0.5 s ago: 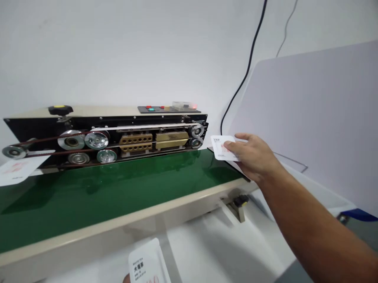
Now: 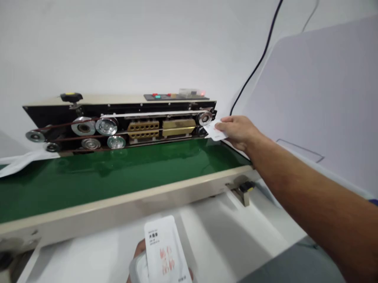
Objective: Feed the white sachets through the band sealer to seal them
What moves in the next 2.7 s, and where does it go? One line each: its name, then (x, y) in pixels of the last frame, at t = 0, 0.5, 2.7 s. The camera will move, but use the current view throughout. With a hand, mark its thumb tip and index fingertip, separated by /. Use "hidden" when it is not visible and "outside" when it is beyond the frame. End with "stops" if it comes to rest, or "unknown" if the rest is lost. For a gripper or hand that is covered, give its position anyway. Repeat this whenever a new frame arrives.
white sachet with red print: (218, 137) (196, 139) (196, 139)
white sachet with red print: hidden (162, 254) (205, 133)

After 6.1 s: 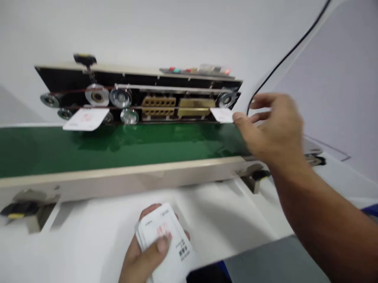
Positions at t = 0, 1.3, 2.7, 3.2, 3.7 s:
stack of white sachets: (165, 244) (160, 254) hidden hidden (169, 244)
white sachet with red print: (168, 240) (184, 220) (251, 157) (251, 116) (224, 117)
right hand: (232, 121)/(245, 106) (194, 215)/(183, 198) (257, 146)/(277, 131) (253, 109)/(253, 110) (229, 113)/(238, 108)

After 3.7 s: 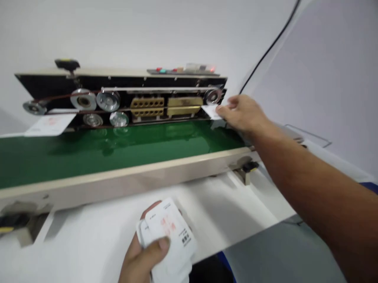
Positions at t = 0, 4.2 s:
white sachet with red print: (214, 112) (33, 140)
left hand: (165, 230)/(155, 206) (167, 221)/(161, 214)
right hand: (217, 108)/(226, 102) (201, 157)/(204, 144)

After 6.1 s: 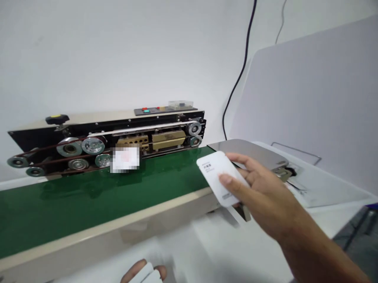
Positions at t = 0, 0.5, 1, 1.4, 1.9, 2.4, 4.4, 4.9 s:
white sachet with red print: (223, 178) (214, 140) (188, 141) stops
white sachet with red print: hidden hidden hidden outside outside outside (200, 143) (207, 139)
right hand: (217, 170)/(219, 158) (213, 137)/(212, 135) (196, 148)/(204, 132) outside/(144, 249) outside/(150, 263) (168, 275)/(167, 244) (201, 136)/(203, 135) (206, 132)/(208, 136)

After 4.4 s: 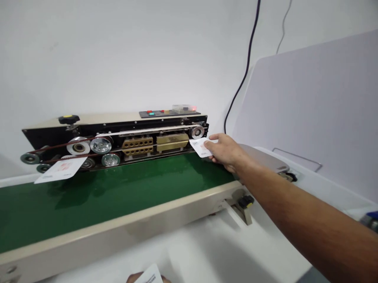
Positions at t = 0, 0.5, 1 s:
white sachet with red print: (202, 147) (209, 143) (192, 148)
right hand: (204, 140)/(206, 139) (209, 136)/(210, 140) (199, 143)/(212, 131)

